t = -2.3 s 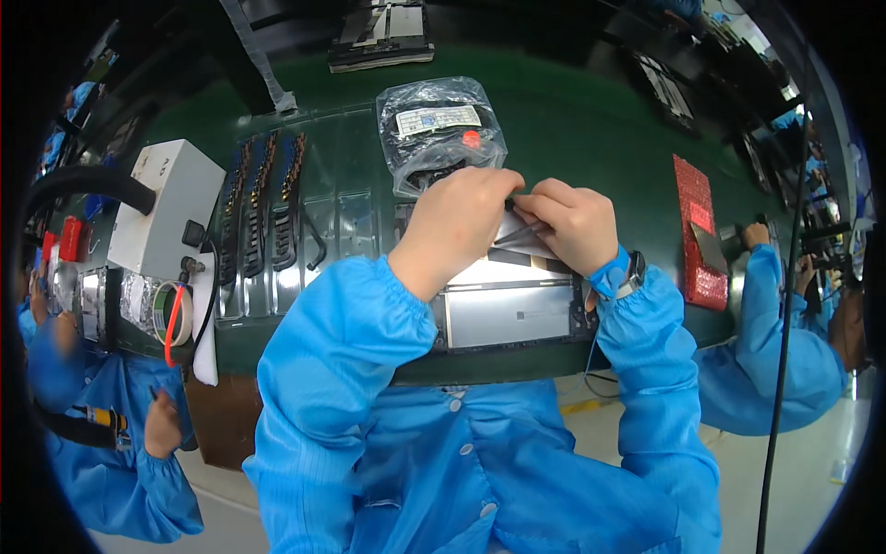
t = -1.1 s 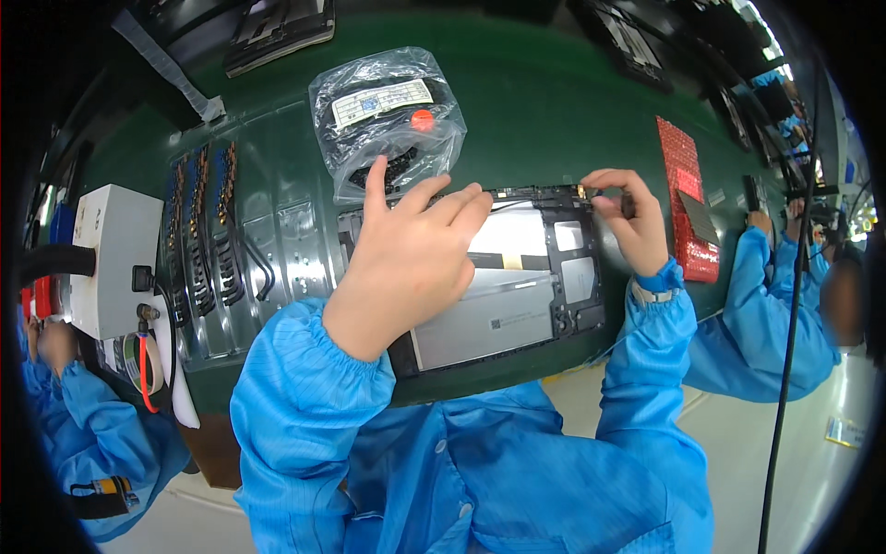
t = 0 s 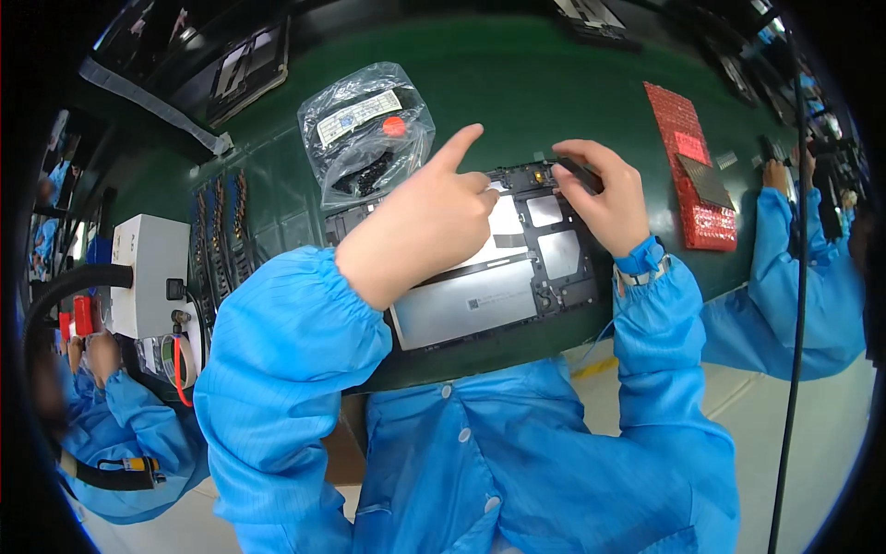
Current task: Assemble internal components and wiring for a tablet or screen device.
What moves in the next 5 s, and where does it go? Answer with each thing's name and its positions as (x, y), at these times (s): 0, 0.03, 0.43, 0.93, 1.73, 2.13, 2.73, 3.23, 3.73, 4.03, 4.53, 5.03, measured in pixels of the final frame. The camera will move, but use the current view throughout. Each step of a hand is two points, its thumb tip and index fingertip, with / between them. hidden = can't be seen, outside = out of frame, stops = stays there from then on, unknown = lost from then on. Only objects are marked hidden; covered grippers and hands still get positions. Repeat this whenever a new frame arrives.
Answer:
tablet screen assembly: (464, 258) (464, 258) (464, 258) (445, 262) (403, 249) (475, 380) (624, 431) (431, 277) (443, 275) (423, 263) (302, 22) (271, 48)
black foam pad: hidden hidden hidden (376, 372) (376, 372) (376, 372) (376, 372) (376, 372) (432, 367) (400, 386) (308, 45) (276, 70)
black tweezers: (581, 175) (585, 171) (587, 169) (461, 218) (546, 185) (513, 194) (483, 203) (468, 208) (601, 244) (561, 125) outside (378, 17)
left hand: (461, 218)/(469, 210) (465, 217)/(472, 211) (421, 291)/(445, 262) (472, 371)/(489, 330) (520, 363)/(499, 299) (511, 387)/(554, 352) (543, 345)/(551, 293) (498, 331)/(515, 309) (378, 369)/(354, 335) (370, 365)/(340, 330) (379, 204)/(375, 185) (358, 198)/(358, 178)
right hand: (557, 176)/(556, 153) (560, 172)/(559, 148) (578, 168)/(546, 138) (483, 199)/(452, 175) (498, 177)/(456, 101) (413, 314)/(366, 237) (469, 138)/(423, 29) (493, 210)/(455, 177) (589, 251)/(595, 219) (635, 240)/(627, 199) outside (355, 27)/(367, 33)

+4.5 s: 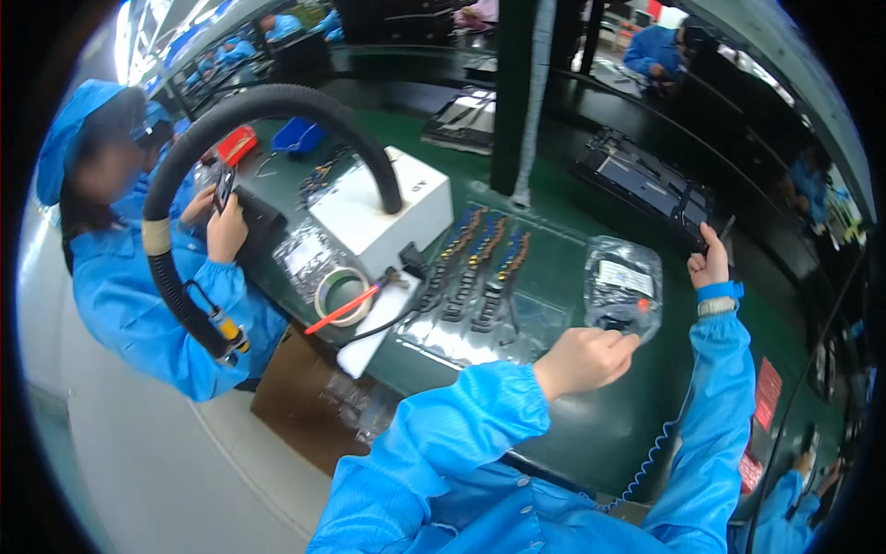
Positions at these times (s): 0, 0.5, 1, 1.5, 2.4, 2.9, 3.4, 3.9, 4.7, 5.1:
tablet screen assembly: (648, 187) (598, 164) (632, 189) stops
black foam pad: (637, 204) (587, 181) (617, 203) (617, 203) (617, 203) (617, 203) (617, 203) hidden hidden hidden
black tweezers: (727, 229) (652, 196) (695, 260) (660, 360) (676, 343) (662, 361) (640, 367) (641, 359) (653, 356) (650, 356)
left hand: (621, 349)/(631, 339) (608, 333)/(621, 324) (602, 335)/(614, 326) (647, 389)/(653, 388) (629, 387)/(651, 374) (653, 374)/(659, 345) (655, 365)/(664, 353) (655, 369)/(663, 347) (660, 367)/(667, 352) (663, 366)/(667, 355)
right hand: (701, 221)/(705, 227) (635, 189)/(637, 200) (673, 266)/(667, 249) (664, 355)/(651, 345) (677, 357)/(673, 333) (669, 366)/(658, 355) (648, 380)/(646, 368) (653, 376)/(651, 362) (667, 373)/(671, 359) (672, 376)/(675, 365)

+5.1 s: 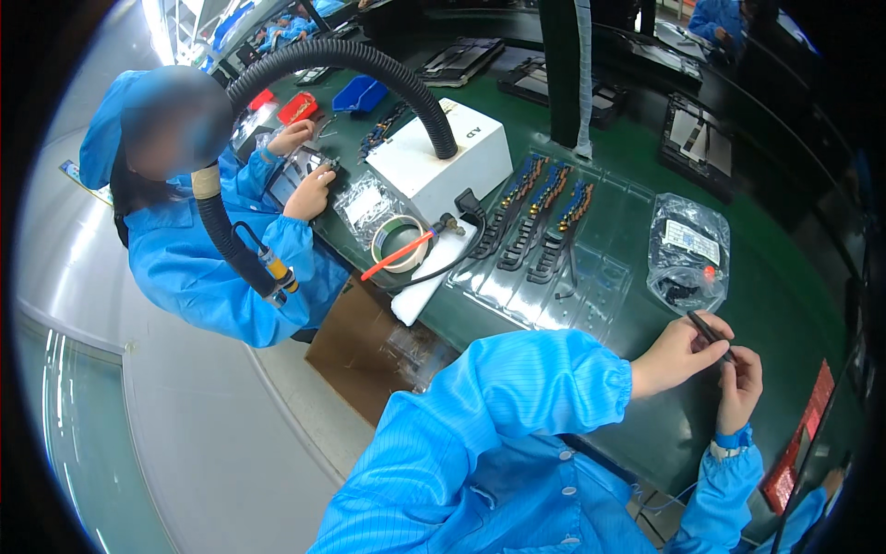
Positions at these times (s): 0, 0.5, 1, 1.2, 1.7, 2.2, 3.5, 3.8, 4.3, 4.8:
black tweezers: (710, 335) (710, 336) (710, 337) (712, 338) (715, 343) (705, 342) (700, 339) (697, 352) (698, 359) (778, 338)
left hand: (722, 348)/(728, 337) (721, 349)/(724, 340) (720, 347)/(721, 337) (721, 349)/(721, 340) (721, 350)/(721, 340) (716, 354)/(718, 342) (709, 350)/(711, 337) (705, 360)/(709, 347) (703, 367)/(709, 354) (701, 366)/(719, 325)
right hand: (730, 363)/(735, 350) (724, 366)/(731, 353) (723, 364)/(735, 348) (720, 368)/(730, 351) (726, 365)/(735, 349) (719, 365)/(725, 353) (717, 363)/(713, 353) (693, 368)/(710, 341) (694, 369)/(714, 339) (768, 335)/(774, 325)

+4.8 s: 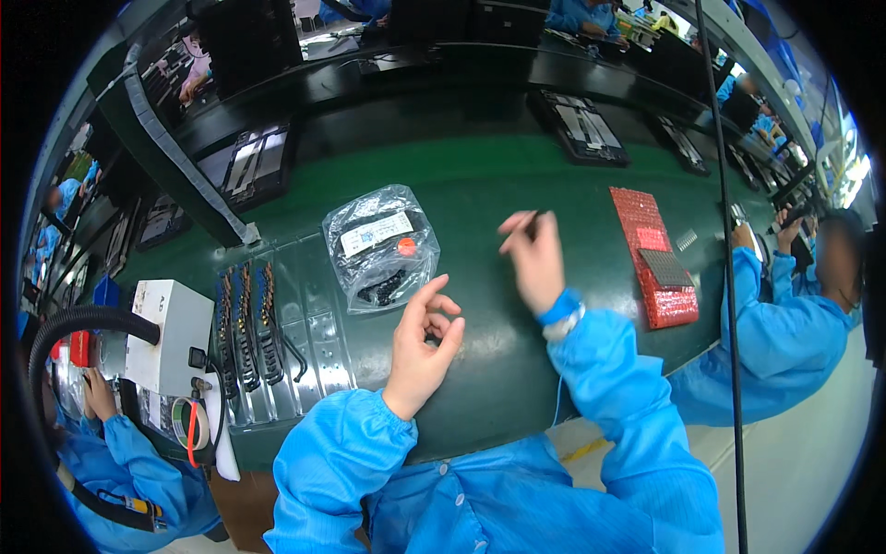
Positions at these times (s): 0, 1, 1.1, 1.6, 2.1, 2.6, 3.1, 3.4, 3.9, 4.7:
black tweezers: (532, 224) hidden hidden (599, 371) (571, 194) (618, 334) (632, 317) (425, 254) (408, 272) (409, 269)
tablet screen assembly: (581, 127) (553, 158) (550, 187) (516, 326) (520, 284) (489, 358) (437, 362) stops
black foam pad: hidden (514, 170) (505, 201) (463, 322) (466, 300) (411, 389) (315, 444) hidden hidden hidden
left hand: (459, 324)/(445, 279) (464, 337)/(468, 304) (469, 351)/(478, 322) (469, 447)/(465, 426) (494, 434)/(477, 408) (467, 469)/(426, 433) outside unknown
right hand: (520, 232)/(518, 219) (551, 180)/(557, 196) (564, 226)/(567, 245) (555, 375)/(539, 359) (558, 195)/(561, 191) (602, 328)/(601, 313) (573, 300)/(549, 310) (387, 282)/(384, 274) stops

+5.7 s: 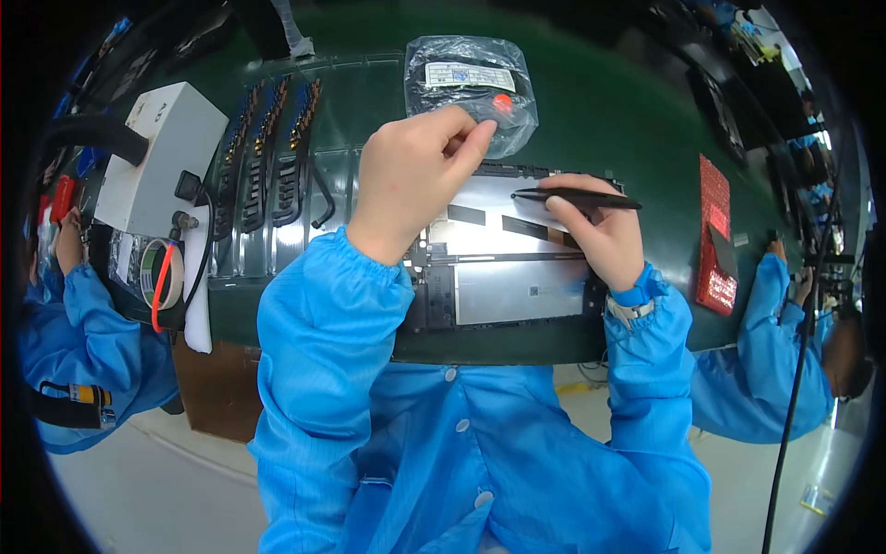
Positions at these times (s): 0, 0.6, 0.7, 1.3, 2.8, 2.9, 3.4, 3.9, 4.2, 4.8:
black tweezers: (579, 198) (590, 194) (599, 203) (202, 377) (588, 172) (589, 176) (592, 178) (595, 177) (649, 168) (617, 153)
left hand: (490, 131)/(470, 141) (471, 106)/(461, 115) (467, 113)/(460, 124) (188, 403)/(184, 386) (489, 171)/(514, 148) (490, 181)/(520, 156) (491, 174)/(526, 130) (500, 174)/(525, 137) (494, 187)/(476, 184) (283, 137)/(286, 128)
right hand: (551, 203)/(544, 187) (552, 208)/(544, 187) (566, 209)/(559, 187) (177, 389)/(182, 394) (559, 176)/(551, 165) (558, 179)/(549, 166) (564, 182)/(556, 167) (565, 178)/(558, 162) (608, 162)/(608, 156) (595, 157)/(585, 147)

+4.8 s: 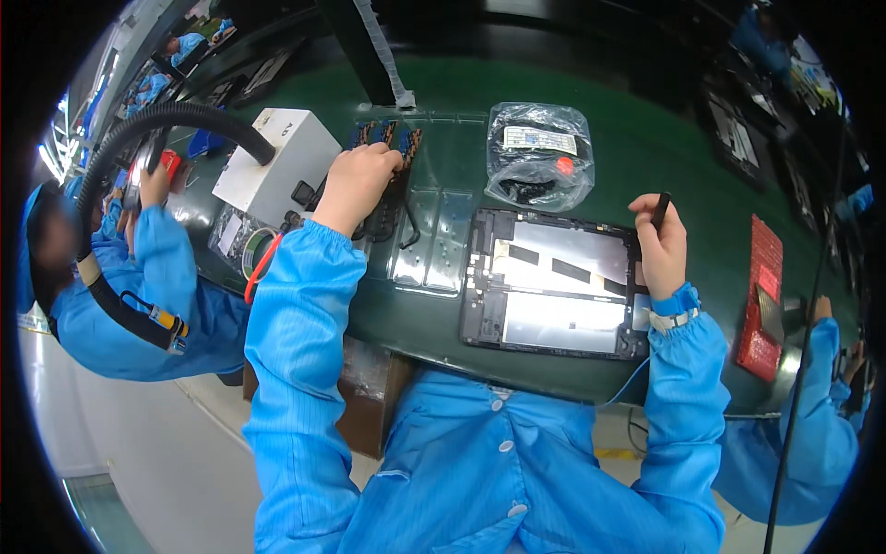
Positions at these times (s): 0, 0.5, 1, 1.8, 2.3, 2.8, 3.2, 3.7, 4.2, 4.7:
black tweezers: (660, 211) (659, 209) (657, 210) (664, 231) (677, 315) (609, 376) (542, 406) (485, 444) (490, 445) (500, 451)
thin black flex cable: (411, 222) (411, 222) (411, 222) (432, 200) (617, 278) (590, 273) (563, 298) (454, 387) (449, 389) (459, 389)
left hand: (387, 173)/(391, 165) (387, 163)/(388, 153) (390, 172)/(392, 160) (387, 150)/(382, 137) (559, 351)/(581, 356) (549, 323)/(570, 305) (508, 344)/(534, 326) (330, 336)/(329, 330) (323, 373)/(319, 373) (434, 368)/(435, 347)
right hand: (641, 215)/(632, 206) (643, 217)/(634, 204) (641, 218)/(632, 204) (649, 218)/(640, 210) (608, 310)/(585, 293) (565, 337)/(565, 310) (540, 357)/(541, 333) (477, 403)/(460, 380) (467, 413)/(454, 395) (471, 421)/(460, 406)

